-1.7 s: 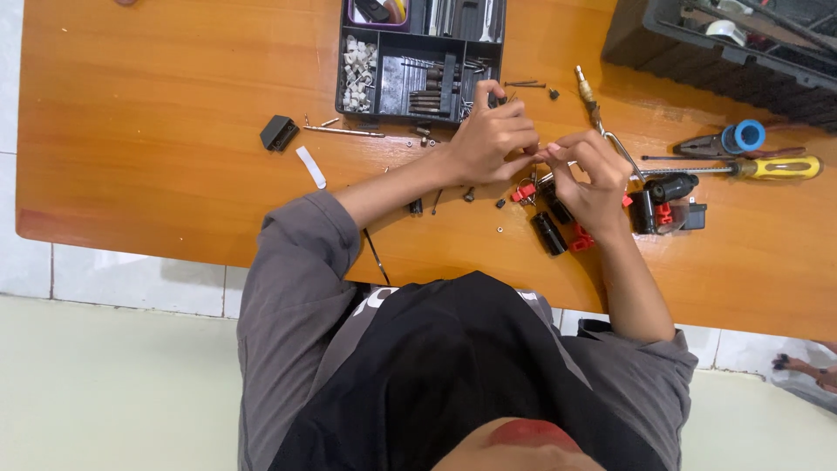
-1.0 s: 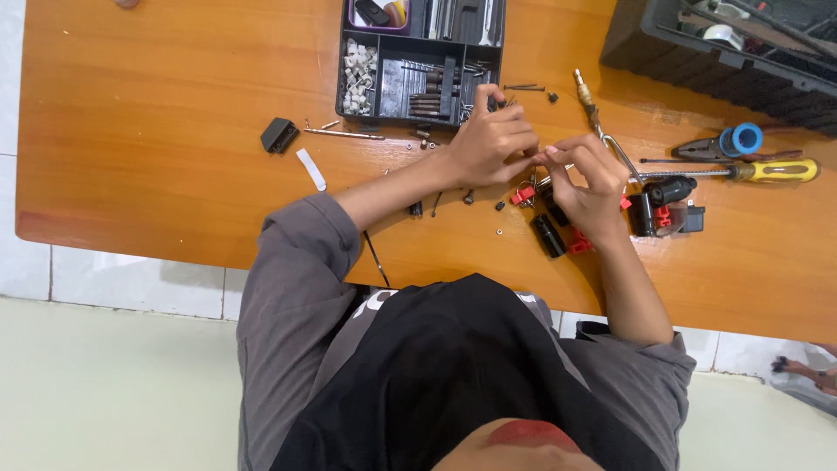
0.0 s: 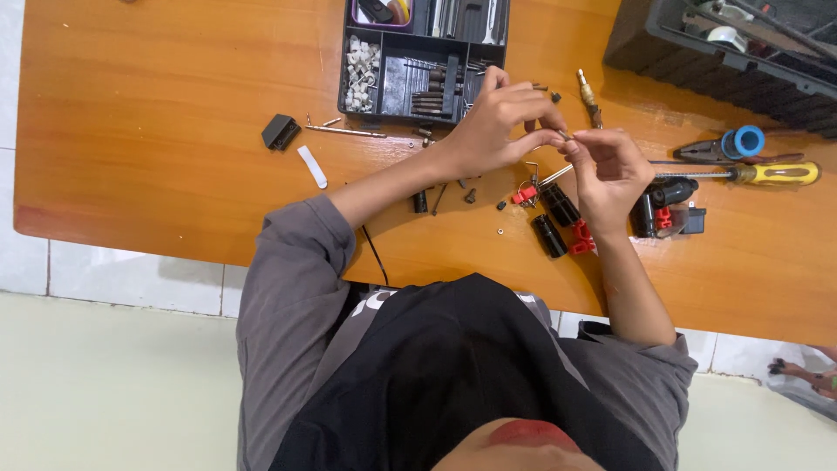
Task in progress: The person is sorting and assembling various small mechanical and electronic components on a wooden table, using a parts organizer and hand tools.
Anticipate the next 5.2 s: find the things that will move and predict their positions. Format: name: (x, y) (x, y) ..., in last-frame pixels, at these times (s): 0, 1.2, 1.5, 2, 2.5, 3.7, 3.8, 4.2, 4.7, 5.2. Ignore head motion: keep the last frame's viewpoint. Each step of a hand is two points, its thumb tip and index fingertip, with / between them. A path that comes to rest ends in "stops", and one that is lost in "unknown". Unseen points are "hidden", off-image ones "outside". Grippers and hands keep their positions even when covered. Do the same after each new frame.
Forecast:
silver precision screwdriver: (347, 131) (347, 131) (347, 131) (347, 131) (347, 131) (347, 131) (347, 131) (347, 131) (347, 131) (347, 151)
small thin nail: (564, 135) (477, 118) hidden hidden hidden hidden hidden hidden hidden hidden
left hand: (561, 144)/(553, 134) (469, 116)/(472, 110) (471, 123)/(471, 113) (433, 94)/(428, 79) (361, 73)/(351, 63) (312, 167)/(297, 148) (315, 167)/(309, 148) (317, 152)/(320, 150) (312, 152)/(314, 149) (340, 162)/(326, 157)
right hand: (572, 142)/(581, 136) (559, 143)/(562, 131) (548, 162)/(556, 154) (537, 163)/(543, 156) (545, 162)/(548, 162) (556, 145)/(553, 138) stops

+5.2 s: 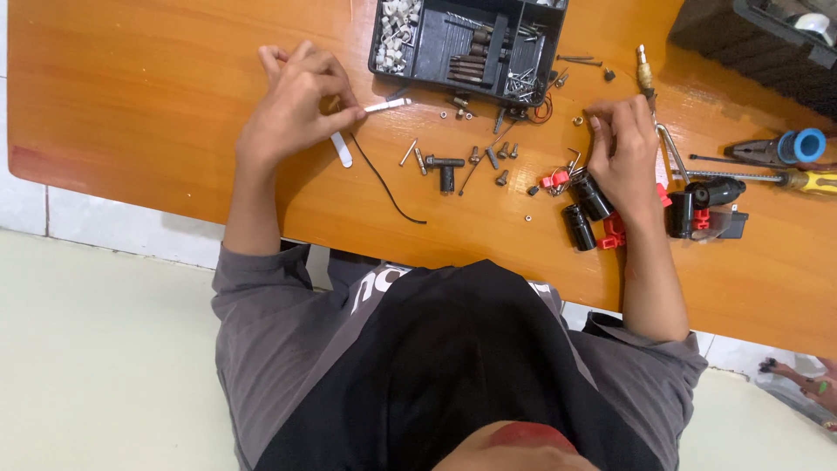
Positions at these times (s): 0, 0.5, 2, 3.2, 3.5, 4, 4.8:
silver precision screwdriver: (378, 107) (371, 147) (386, 99) (507, 73) (517, 65) (636, 34) (659, 1)
small brass screw: (384, 87) (384, 87) hidden hidden (578, 73) (591, 40) outside
left hand: (361, 119)/(346, 112) (354, 107)/(345, 96) (357, 94)/(350, 92) (533, 95)/(521, 80) (555, 80)/(543, 61) outside outside/(598, 13)
right hand: (598, 120)/(595, 112) (598, 119)/(595, 115) (594, 118)/(593, 112) (580, 121)/(607, 58) (586, 86)/(594, 71) (655, 39)/(659, 31) (704, 1)/(697, 4)

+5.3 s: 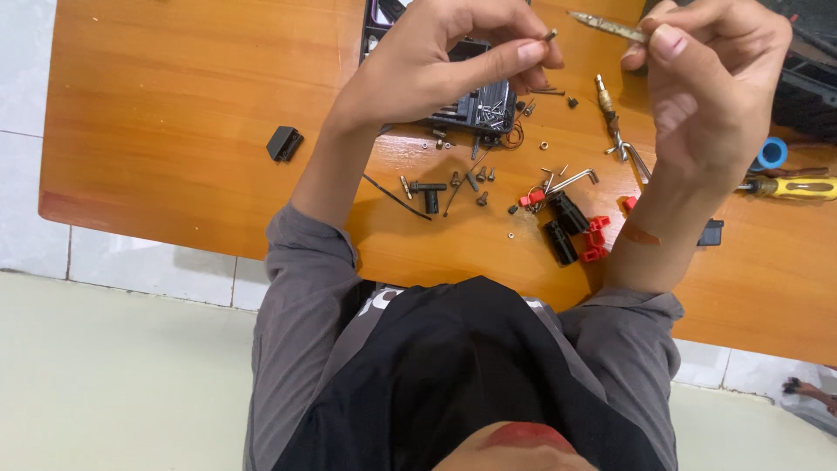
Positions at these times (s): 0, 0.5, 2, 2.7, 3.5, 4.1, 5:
silver precision screwdriver: (633, 34) (617, 39) (610, 40) (616, 41) (621, 36) (620, 34) hidden
small brass screw: (551, 35) (547, 36) (535, 39) (537, 39) (541, 38) (539, 34) (524, 55)
left hand: (536, 52)/(547, 54) (536, 52)/(549, 57) (531, 58)/(543, 53) (532, 56)/(543, 51) (530, 55)/(540, 46) (524, 44)/(538, 43) (516, 55)/(512, 50)
right hand: (663, 36)/(659, 39) (645, 31)/(642, 26) (633, 30)/(631, 34) (640, 33)/(633, 38) (659, 35)/(647, 39) (653, 26)/(647, 31) (680, 15)/(678, 24)

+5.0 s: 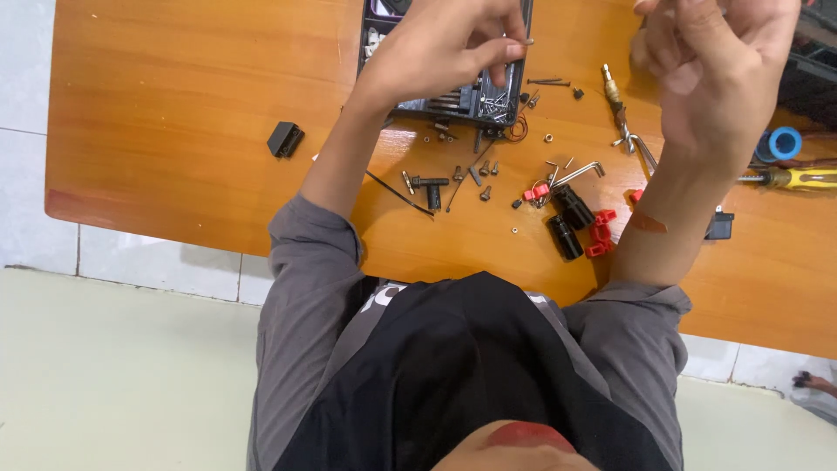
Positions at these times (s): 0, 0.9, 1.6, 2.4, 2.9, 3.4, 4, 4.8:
silver precision screwdriver: hidden hidden hidden hidden hidden (567, 41) (580, 66) (595, 97)
small brass screw: (527, 42) hidden (526, 49) (520, 65) (503, 64) (499, 58) (494, 65) hidden
left hand: (518, 42)/(514, 37) (539, 8)/(552, 22) (522, 48)/(514, 41) (514, 62)/(503, 59) (496, 58)/(495, 51) (494, 48)/(487, 40) (487, 62)/(483, 49) (511, 50)/(500, 44)
right hand: outside/(688, 4) outside/(660, 16) (649, 10)/(656, 20) outside (601, 10)/(604, 8) (550, 39)/(543, 41) (505, 95)/(506, 84) (627, 68)/(629, 66)

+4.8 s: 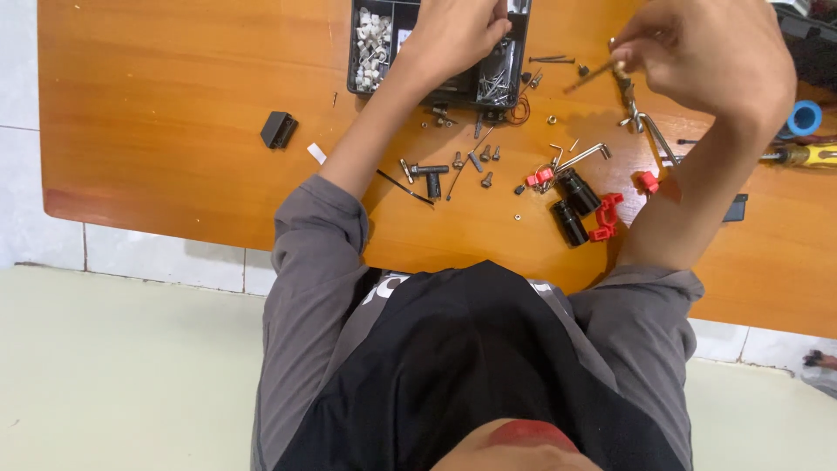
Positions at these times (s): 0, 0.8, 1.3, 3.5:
silver precision screwdriver: (596, 73) (640, 60) (630, 73) (600, 43)
left hand: (508, 26)/(497, 20) (567, 158)/(578, 147) (544, 106)/(564, 92) (502, 86)/(492, 84)
right hand: (630, 41)/(633, 39) (696, 44)/(682, 30) (664, 57)/(667, 44) (642, 28)/(645, 31)

